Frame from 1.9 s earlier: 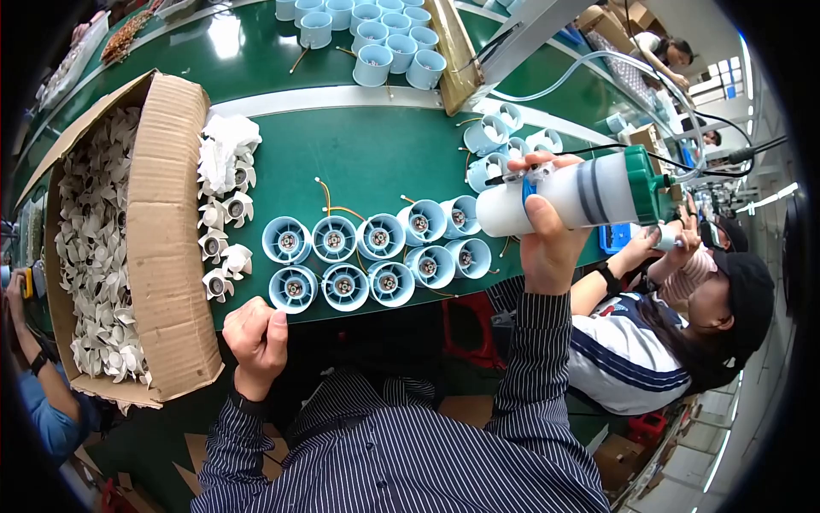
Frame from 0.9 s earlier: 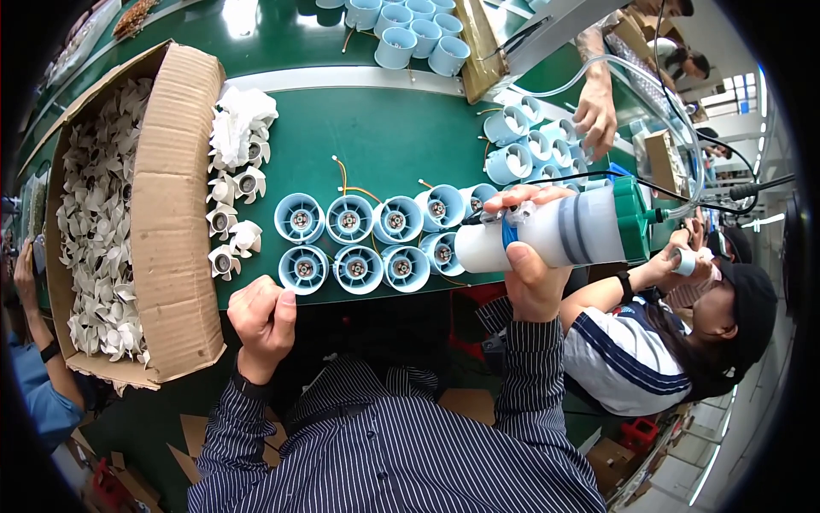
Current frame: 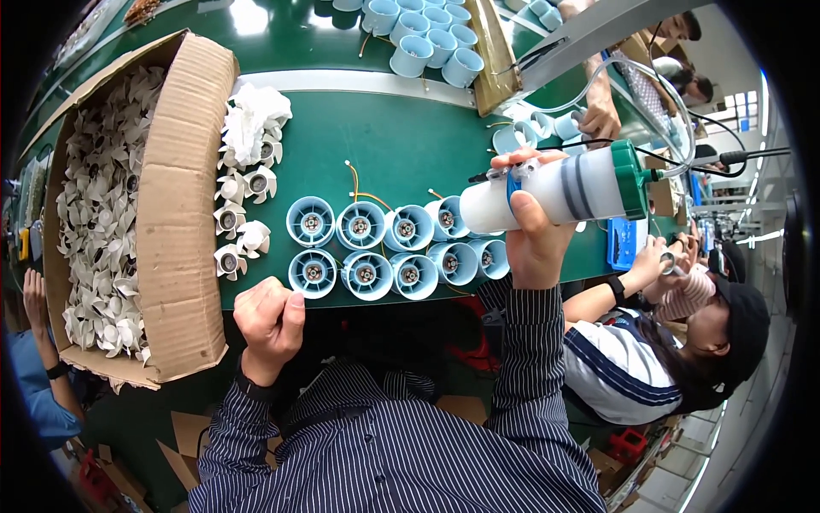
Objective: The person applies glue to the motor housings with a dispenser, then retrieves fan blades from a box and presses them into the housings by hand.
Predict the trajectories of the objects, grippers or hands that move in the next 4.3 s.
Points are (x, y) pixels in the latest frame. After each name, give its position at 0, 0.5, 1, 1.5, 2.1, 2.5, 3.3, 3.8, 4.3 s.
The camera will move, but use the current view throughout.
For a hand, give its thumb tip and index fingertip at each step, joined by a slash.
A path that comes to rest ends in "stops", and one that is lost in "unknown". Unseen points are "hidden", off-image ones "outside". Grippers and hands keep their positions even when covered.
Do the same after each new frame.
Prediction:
white glue dispenser with green cap: (556, 191) (556, 196) (532, 215) (451, 201) (596, 222) (673, 194) (731, 180) stops
right hand: (510, 201)/(535, 155) (517, 202)/(543, 154) (493, 224)/(528, 165) (462, 213)/(492, 156) (570, 215)/(581, 146) (604, 205)/(609, 179) (439, 405)/(436, 399) (400, 365)/(398, 355) (410, 432)/(412, 422)

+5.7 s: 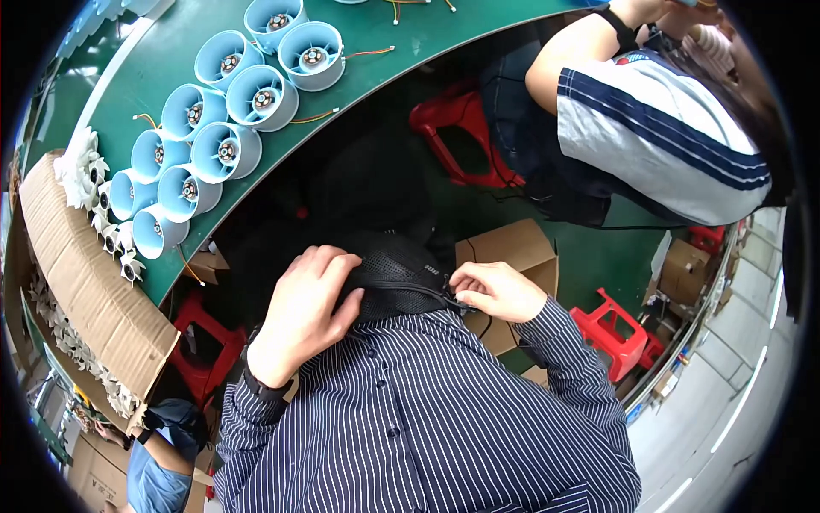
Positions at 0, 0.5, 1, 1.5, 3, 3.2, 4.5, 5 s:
small black electronic device with fan grille: hidden hidden hidden hidden (418, 274) (418, 274) (402, 311) (418, 295)
left hand: (353, 292)/(352, 261) (390, 296)/(383, 265) (287, 305)/(281, 305) (365, 299)/(358, 280) (397, 299)/(409, 281) (379, 315)/(382, 300) (409, 359)/(408, 352) (353, 309)/(354, 289)
right hand: (456, 299)/(459, 291) (404, 268)/(398, 260) (413, 281)/(411, 264) (424, 269)/(425, 262) (426, 251)/(430, 248) (423, 252)/(427, 247) (430, 305)/(402, 271) (437, 279)/(424, 271)

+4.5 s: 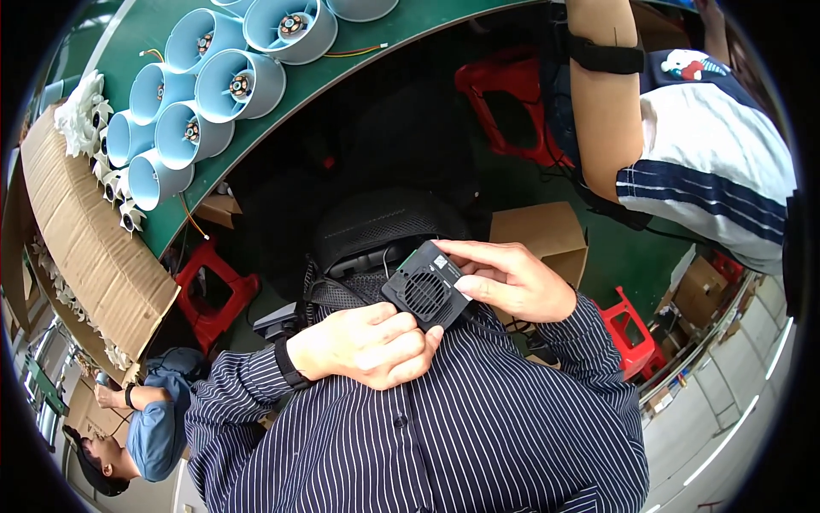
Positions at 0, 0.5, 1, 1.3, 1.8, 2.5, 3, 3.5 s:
small black electronic device with fan grille: (428, 287) (445, 268) (444, 261) (446, 259) (442, 257) (426, 252) (399, 258) (392, 257)
left hand: (428, 341)/(428, 334) (373, 276)/(377, 255) (356, 247)/(348, 237) (345, 253)/(338, 245) (343, 229)/(341, 226) (345, 227)/(340, 225) (342, 225)/(339, 222) (342, 215)/(338, 215)
right hand: (460, 284)/(433, 241) (469, 254)/(455, 242) (476, 242)/(454, 234) (473, 247)/(464, 233) (469, 251)/(468, 228) (425, 301)/(450, 228) (406, 295)/(399, 230) (406, 286)/(398, 230)

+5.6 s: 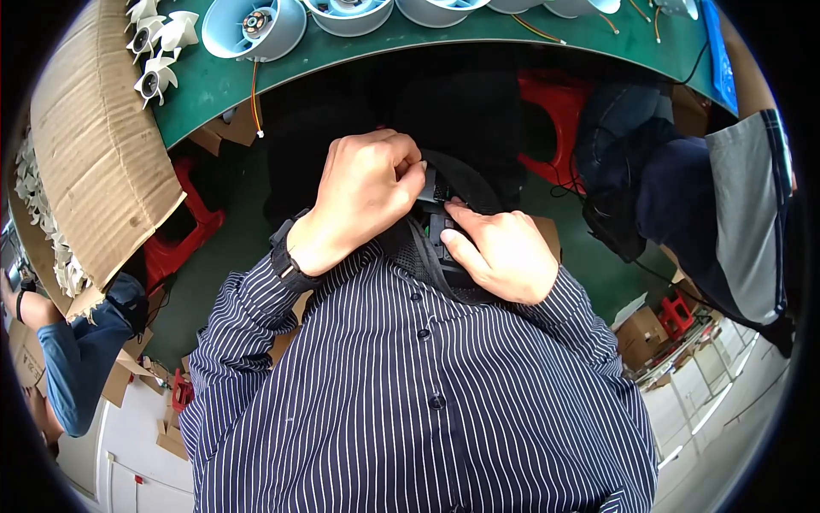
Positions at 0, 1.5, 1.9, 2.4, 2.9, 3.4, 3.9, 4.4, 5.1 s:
left hand: (415, 163)/(409, 161) (348, 191)/(341, 174) (365, 211)/(357, 205) (356, 223)/(348, 214) (395, 215)/(396, 207) (400, 205)/(402, 200) (394, 204)/(392, 198) (399, 203)/(396, 199) (377, 215)/(372, 200)

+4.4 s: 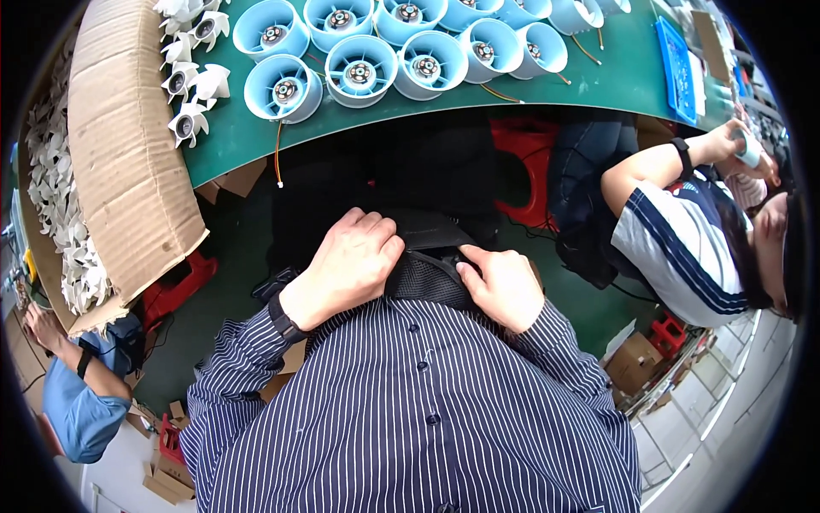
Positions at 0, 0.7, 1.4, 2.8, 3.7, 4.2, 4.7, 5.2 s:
left hand: (391, 251)/(389, 248) (372, 263)/(367, 250) (356, 268)/(356, 262) (414, 253)/(412, 248) (411, 263)/(411, 257) (495, 291)/(494, 284) (447, 317)/(455, 299) (360, 308)/(355, 287)
right hand: (459, 263)/(463, 256) (400, 248)/(414, 240) (472, 268)/(480, 273) (438, 253)/(444, 250) (479, 258)/(475, 269) (524, 269)/(518, 270) (459, 280)/(448, 249) (482, 329)/(478, 314)

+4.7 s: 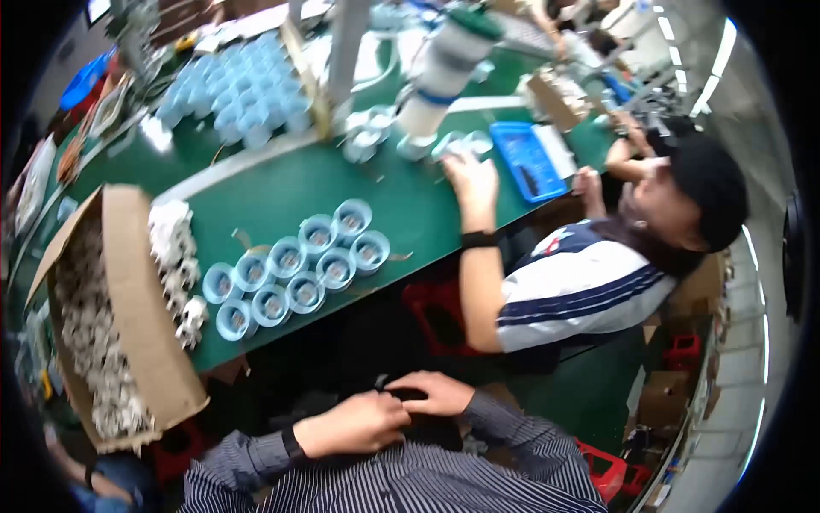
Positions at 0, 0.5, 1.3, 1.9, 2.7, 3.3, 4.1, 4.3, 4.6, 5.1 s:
white glue dispenser with green cap: (445, 73) (445, 73) (445, 73) (445, 73) (445, 73) (465, 76) (267, 174) (286, 186) (265, 223) (250, 254)
left hand: (398, 439)/(400, 424) (330, 443)/(325, 429) (323, 459)/(316, 446) (289, 397)/(273, 384) (122, 311)/(98, 279) (122, 322)/(106, 309) (103, 335)/(95, 321) (96, 347)/(86, 324) (222, 419)/(207, 392) (263, 348)/(257, 348)
right hand: (402, 410)/(390, 390) (454, 447)/(451, 437) (432, 368)/(428, 364) (368, 279)/(376, 258) (326, 290)/(319, 237) (470, 76)/(473, 57) (344, 186)/(337, 120) (352, 201)/(354, 137) (347, 238)/(352, 163) (317, 269)/(323, 205)

